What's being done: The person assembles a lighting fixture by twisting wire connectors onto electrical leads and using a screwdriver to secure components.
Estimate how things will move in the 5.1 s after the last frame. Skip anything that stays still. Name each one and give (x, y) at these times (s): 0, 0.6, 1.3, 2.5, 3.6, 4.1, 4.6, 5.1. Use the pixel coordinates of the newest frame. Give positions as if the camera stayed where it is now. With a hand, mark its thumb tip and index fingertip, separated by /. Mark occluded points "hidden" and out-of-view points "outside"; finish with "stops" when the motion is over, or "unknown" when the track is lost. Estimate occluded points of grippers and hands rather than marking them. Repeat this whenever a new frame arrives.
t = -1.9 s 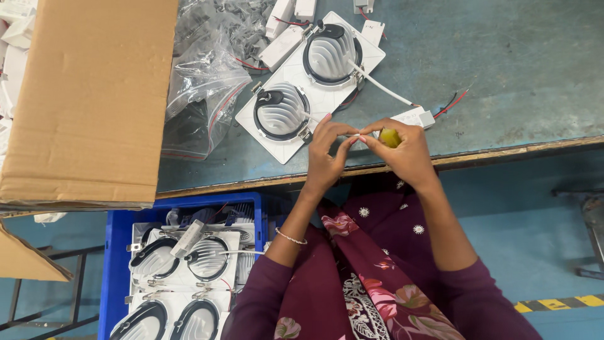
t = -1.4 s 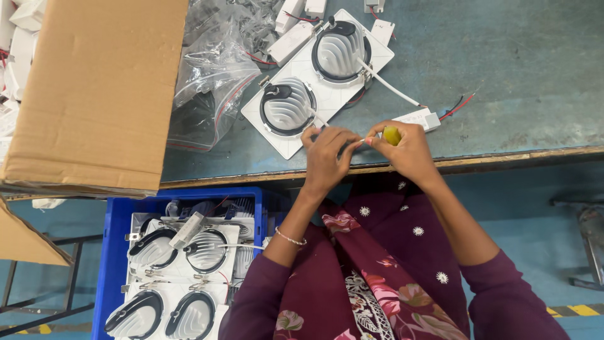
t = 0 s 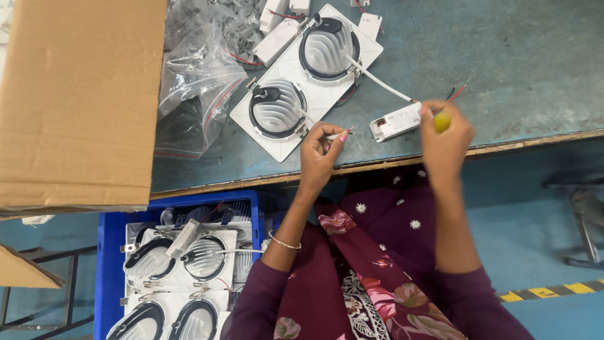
yellow-handled screwdriver: (442, 122) (432, 123) (399, 142) (398, 147) (403, 139) (402, 146) (406, 151) (399, 152)
white LED driver with red and black leads: (398, 122) (383, 134) (380, 130) (386, 127) stops
white light fixture cable: (313, 123) (322, 143) (323, 143) (322, 130) (322, 133) (320, 129) (322, 134) (324, 133)
left hand: (344, 137)/(344, 134) (354, 148)/(351, 147) (363, 144)/(358, 139) (359, 132)/(366, 130) (363, 133)/(367, 130) (367, 134)/(369, 131) (355, 136)/(358, 133) (361, 141)/(363, 136)
right hand: (420, 112)/(419, 109) (407, 113)/(408, 113) (366, 138)/(368, 134) (366, 135)/(367, 129) (370, 130)/(373, 130) (376, 131)/(376, 130) (377, 136)/(379, 132) (370, 142)/(373, 140)

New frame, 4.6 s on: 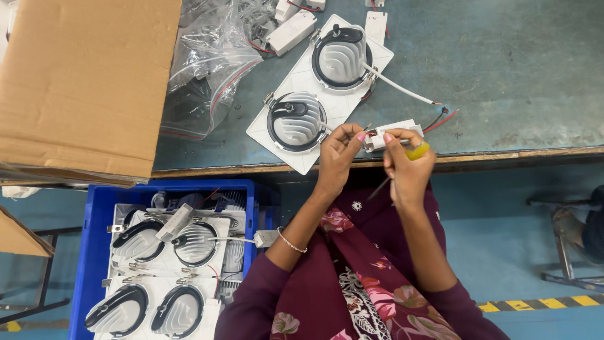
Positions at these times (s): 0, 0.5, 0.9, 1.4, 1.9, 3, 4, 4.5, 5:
yellow-handled screwdriver: (412, 155) (405, 154) (462, 137) (447, 128) (435, 126) (429, 127) (427, 130) (426, 134) (445, 131)
white LED driver with red and black leads: (394, 133) (393, 130) (390, 135) (389, 140) (386, 140) (388, 143) (386, 144) stops
white light fixture cable: (328, 130) (330, 130) (327, 135) (326, 138) (327, 138) (322, 141) stops
left hand: (362, 135)/(364, 132) (367, 141)/(369, 136) (361, 137)/(360, 135) (364, 143)/(360, 142) (365, 146)/(360, 144) (366, 148)/(362, 144) (366, 147)/(361, 144) (365, 147)/(361, 143) (360, 142)/(362, 139)
right hand: (384, 137)/(386, 133) (378, 142)/(380, 141) (472, 111)/(465, 128) (483, 104)/(447, 139) (463, 103)/(440, 140) (439, 108)/(431, 139) (433, 114)/(426, 143) (432, 115)/(424, 143) (484, 105)/(455, 140)

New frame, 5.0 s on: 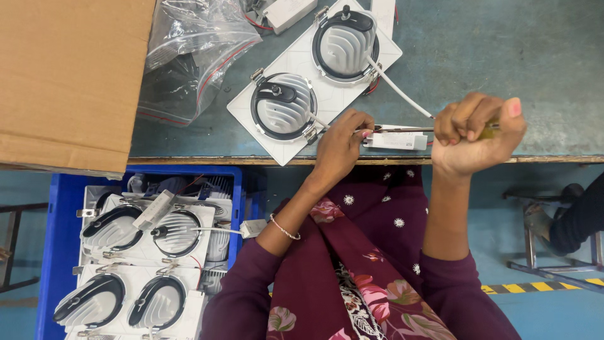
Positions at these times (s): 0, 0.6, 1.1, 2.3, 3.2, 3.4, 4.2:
yellow-handled screwdriver: (467, 130) (466, 134) (459, 132) (462, 115) (461, 117) (458, 116) (454, 114)
left hand: (366, 130)/(368, 127) (377, 128)/(369, 127) (375, 127)/(367, 125) (383, 130)/(375, 122) (376, 125)/(375, 118) (375, 123)/(368, 112) (372, 120)/(369, 118)
right hand: (520, 107)/(475, 141) (500, 111)/(467, 139) (477, 111)/(451, 140) (448, 89)/(440, 126) (444, 88)/(431, 125) (441, 88)/(427, 125) (434, 86)/(425, 122)

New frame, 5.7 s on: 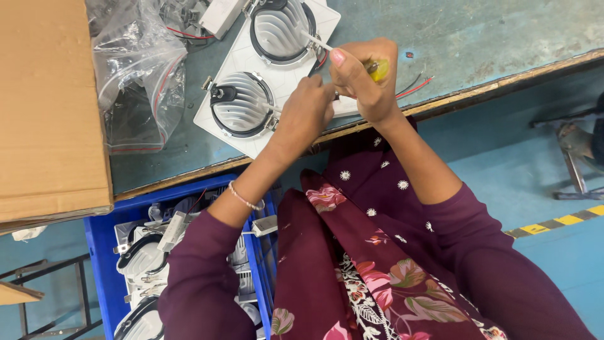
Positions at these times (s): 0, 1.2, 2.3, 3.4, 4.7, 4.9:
yellow-handled screwdriver: (375, 72) (375, 73) (375, 76) (397, 118) (382, 107) (381, 108)
white LED driver with red and black leads: (346, 106) (348, 106) (350, 108) (357, 100) (362, 119) (364, 128)
white light fixture cable: (277, 110) (276, 110) (274, 114) (279, 112) (280, 131) (277, 138)
left hand: (327, 105)/(328, 99) (324, 108)/(329, 98) (326, 100)/(324, 105) (322, 122)/(329, 109) (331, 114)/(330, 108) (332, 122)/(331, 112)
right hand: (340, 52)/(353, 88) (343, 52)/(356, 89) (342, 53)/(359, 93) (365, 116)/(357, 88) (354, 123)/(351, 88) (355, 126)/(352, 91)

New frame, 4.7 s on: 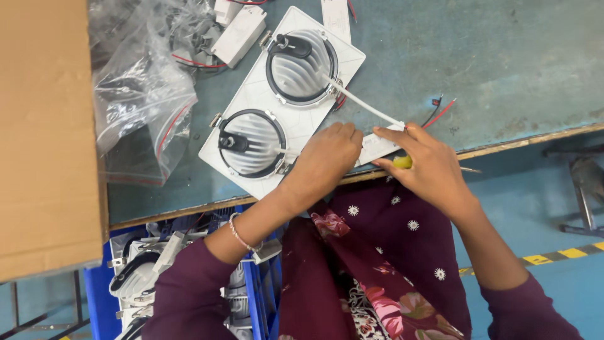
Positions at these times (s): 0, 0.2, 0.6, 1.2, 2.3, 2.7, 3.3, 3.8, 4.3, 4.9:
yellow-handled screwdriver: (415, 163) (415, 168) (413, 175) (412, 174) (430, 171) (497, 103) (508, 61) (529, 46) stops
white LED driver with red and black leads: (378, 144) (380, 154) (381, 163) (386, 166) (379, 129) (380, 130) (380, 130) (380, 130) (380, 130) (386, 135)
white light fixture cable: (293, 154) (290, 162) (286, 170) (288, 178) (315, 140) stops
small grey terminal cover: hidden hidden hidden hidden hidden hidden hidden (157, 41) (380, 191) (372, 151)
left hand: (352, 151)/(352, 146) (353, 160)/(353, 151) (352, 163)/(355, 155) (354, 164)/(352, 156) (339, 174)/(345, 162) (210, 115)/(212, 106) (206, 50)/(203, 48) (192, 55)/(169, 40) (369, 183)/(375, 174) (356, 153)/(353, 146)
right hand: (377, 164)/(377, 129) (378, 168)/(378, 132) (377, 175)/(378, 138) (380, 176)/(379, 140) (411, 163)/(404, 141) (491, 103)/(488, 98) (493, 90)/(500, 52) (532, 115)/(548, 102) (382, 203)/(387, 183) (379, 156)/(368, 137)

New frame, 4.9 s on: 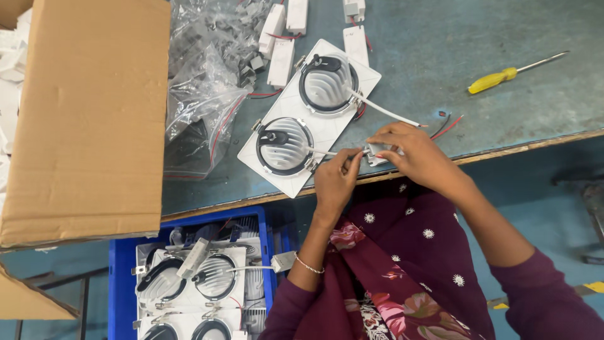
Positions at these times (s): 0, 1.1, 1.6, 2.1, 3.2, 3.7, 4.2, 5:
white LED driver with red and black leads: (389, 151) (402, 141) (382, 158) (390, 158) (371, 141) (292, 109) stops
white light fixture cable: (327, 153) (329, 151) (320, 157) (328, 154) (313, 155) (321, 135) (320, 147) (320, 147)
small grey terminal cover: (375, 151) hidden (377, 159) (375, 159) (348, 154) (308, 120) (307, 115) (307, 115)
white LED driver with red and black leads: (356, 45) (356, 45) (356, 45) (356, 45) (356, 45) (356, 45) (343, 39) outside
left hand: (360, 156)/(358, 150) (368, 158)/(367, 140) (373, 165)/(368, 155) (369, 167)/(366, 154) (348, 164)/(345, 146) (333, 130)/(301, 116) (378, 153)/(368, 125) (386, 118)/(388, 106)
right hand: (381, 156)/(371, 139) (381, 160)/(376, 147) (377, 168)/(383, 152) (377, 170)/(382, 155) (362, 194)/(389, 167) (323, 126)/(318, 115) (343, 35)/(359, 45) outside

